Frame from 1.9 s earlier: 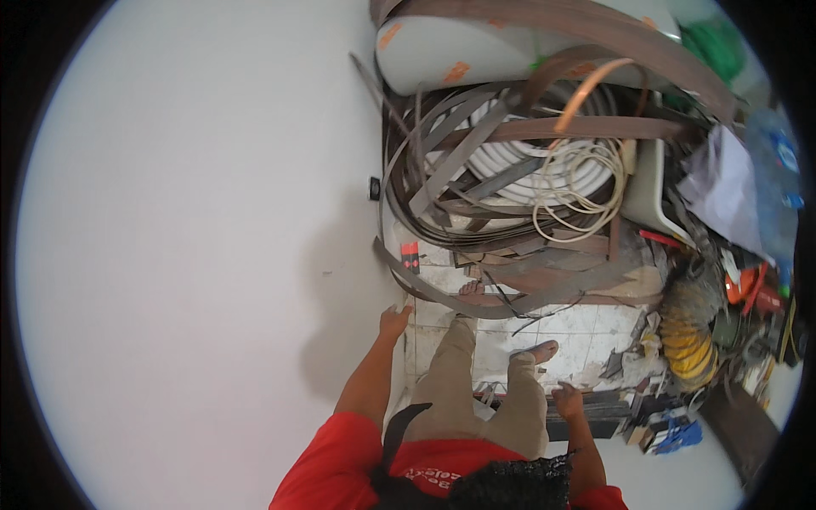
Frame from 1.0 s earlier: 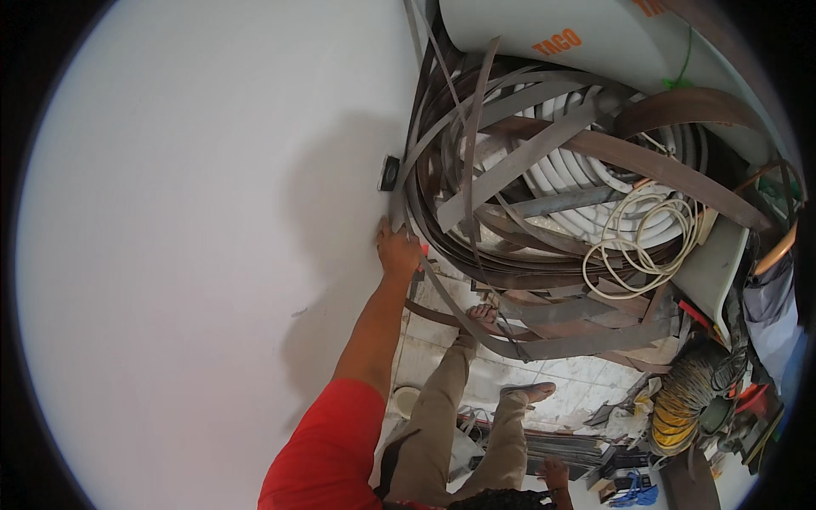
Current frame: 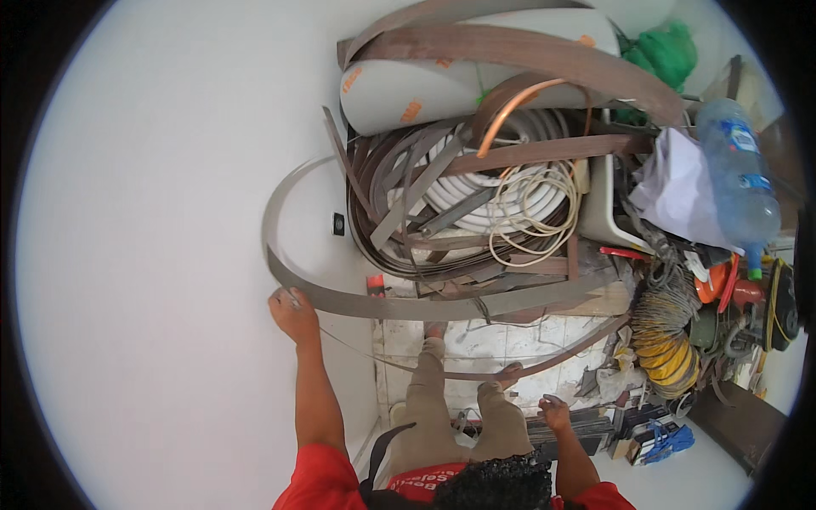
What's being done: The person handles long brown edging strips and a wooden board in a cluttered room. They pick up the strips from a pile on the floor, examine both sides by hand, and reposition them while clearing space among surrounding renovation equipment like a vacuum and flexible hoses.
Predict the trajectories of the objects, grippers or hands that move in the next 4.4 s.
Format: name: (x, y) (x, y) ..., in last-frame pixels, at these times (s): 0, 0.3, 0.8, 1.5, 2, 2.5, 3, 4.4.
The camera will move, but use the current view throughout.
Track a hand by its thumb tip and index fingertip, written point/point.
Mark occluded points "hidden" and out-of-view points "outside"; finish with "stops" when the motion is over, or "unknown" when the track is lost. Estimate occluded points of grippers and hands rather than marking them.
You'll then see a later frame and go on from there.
long grey and brown edging strips: (395, 309) (388, 354) (376, 446) (564, 487) (739, 399) (652, 327) (601, 458) (694, 464)
left hand: (294, 290)/(287, 288) (210, 302)/(199, 300) unknown
right hand: (539, 403)/(541, 398) (557, 394)/(563, 383) (517, 429)/(521, 393) (585, 467)/(587, 406) unknown

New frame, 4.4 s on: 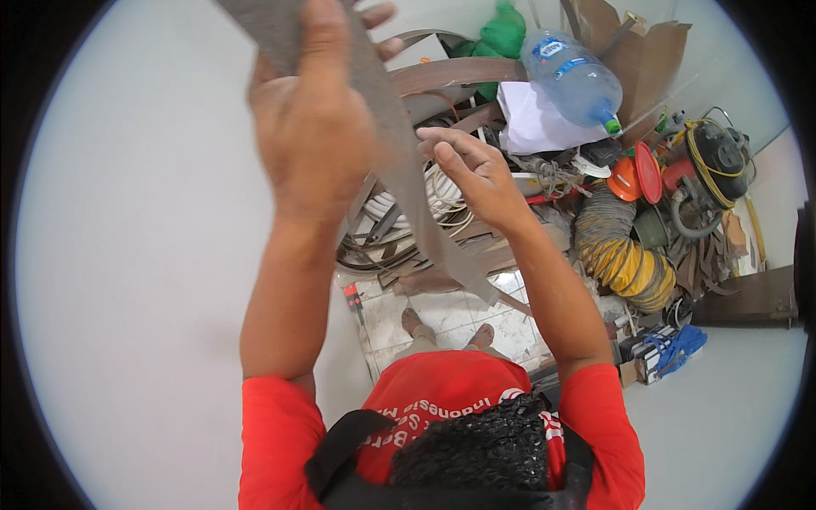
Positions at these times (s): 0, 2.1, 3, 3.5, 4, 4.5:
long grey and brown edging strips: (402, 166) (395, 285) (384, 359) (397, 368) (391, 371) (414, 301)
right hand: (444, 147)/(431, 144) (553, 260)/(557, 253) (517, 283)/(519, 283) (458, 280)/(466, 274) (459, 278)/(461, 276) (455, 285)/(456, 280)

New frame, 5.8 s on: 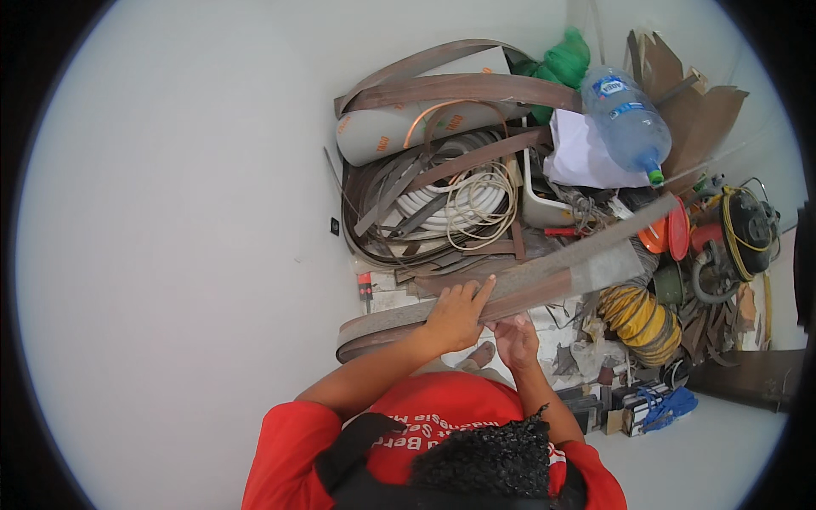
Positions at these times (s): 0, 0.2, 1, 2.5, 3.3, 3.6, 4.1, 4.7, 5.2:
long grey and brown edging strips: (497, 296) (511, 303) (524, 306) (552, 263) (499, 284) (494, 276) (478, 277) (482, 299) (476, 310)
left hand: (479, 329)/(489, 280) (494, 339)/(503, 283) (456, 350)/(480, 285) (544, 275)/(537, 260) (404, 318)/(409, 308) (400, 322)/(406, 313) (397, 325)/(407, 314) (386, 335)/(391, 322) (392, 336)/(399, 332)
right hand: (518, 313)/(507, 295) (515, 296)/(521, 288) (586, 278)/(591, 264) (461, 296)/(468, 288) (616, 298)/(582, 273) (578, 292)/(544, 286) (567, 277)/(523, 264) (620, 248)/(611, 231) (586, 243)/(599, 201)

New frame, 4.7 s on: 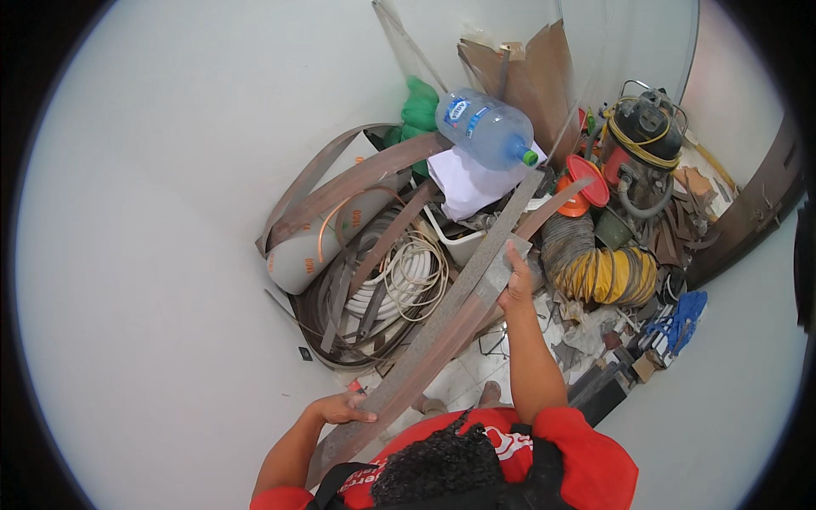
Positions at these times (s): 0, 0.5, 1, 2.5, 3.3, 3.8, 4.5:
long grey and brown edging strips: (427, 351) (424, 362) (399, 376) (394, 383) (418, 287) (385, 276) (360, 288)
left hand: (373, 418)/(376, 406) (379, 416)/(386, 412) (385, 404)/(392, 397) (391, 390)/(394, 377) (422, 296)/(425, 291) (396, 276)/(403, 271) (373, 286)/(377, 281)
right hand: (513, 241)/(502, 233) (473, 259)/(462, 221) (461, 345)/(425, 310) (439, 367)/(419, 355) (445, 334)/(443, 328) (484, 300)/(479, 269) (455, 354)/(462, 325)

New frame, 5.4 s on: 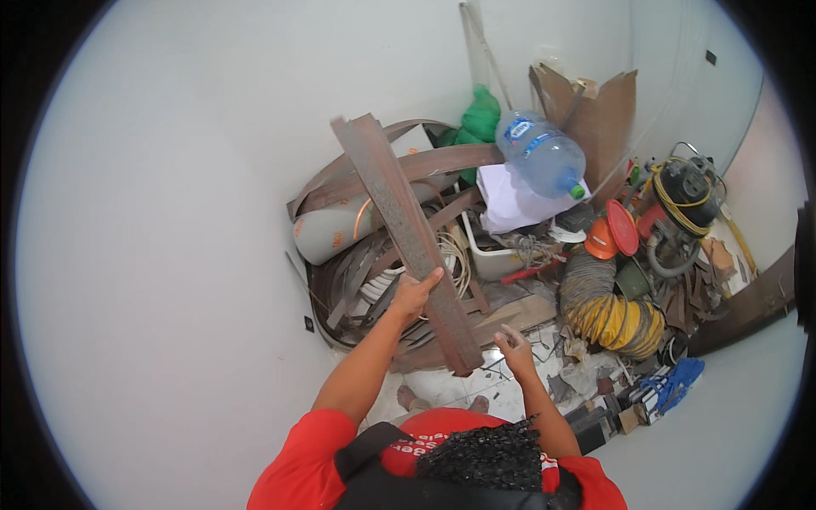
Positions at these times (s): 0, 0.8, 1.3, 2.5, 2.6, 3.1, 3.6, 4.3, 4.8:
long grey and brown edging strips: (411, 242) (512, 231) (527, 328) hidden hidden hidden hidden hidden hidden
left hand: (440, 272)/(438, 267) (481, 327)/(493, 314) (409, 378)/(407, 367) (409, 399)/(396, 393) (411, 402)/(398, 397) (369, 410)/(360, 405) (346, 404)/(341, 406) (387, 415)/(376, 407) (391, 417)/(380, 404)
right hand: (494, 338)/(501, 327) (484, 305)/(485, 294) (600, 333)/(587, 321) (598, 377)/(601, 379) (606, 368)/(609, 368) (531, 422)/(535, 421) (499, 388)/(505, 385) (482, 364)/(485, 363) (454, 368)/(465, 375)

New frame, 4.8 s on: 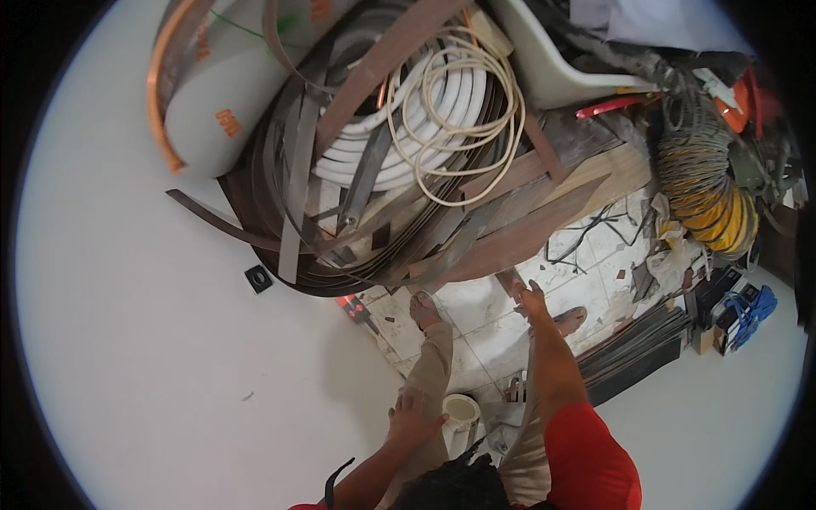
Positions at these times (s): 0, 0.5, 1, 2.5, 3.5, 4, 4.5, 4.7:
wide brown wood-grain board: (520, 238) (522, 228) (526, 219) (765, 288) hidden hidden hidden hidden
short brown edging offcut: (509, 280) (509, 280) (509, 280) (509, 280) (501, 272) (495, 283) (729, 292) hidden
left hand: (445, 417)/(419, 389) (441, 414)/(418, 392) (437, 417)/(416, 399) (455, 405)/(433, 390) (436, 413)/(417, 397) (435, 411)/(421, 392) (453, 402)/(430, 390) (460, 401)/(435, 388)
right hand: (513, 278)/(526, 278) (503, 252)/(505, 251) (503, 237)/(509, 238) (782, 322)/(782, 336) (499, 286)/(518, 271) (498, 294)/(501, 289) (721, 317)/(725, 321) (724, 325)/(729, 324)

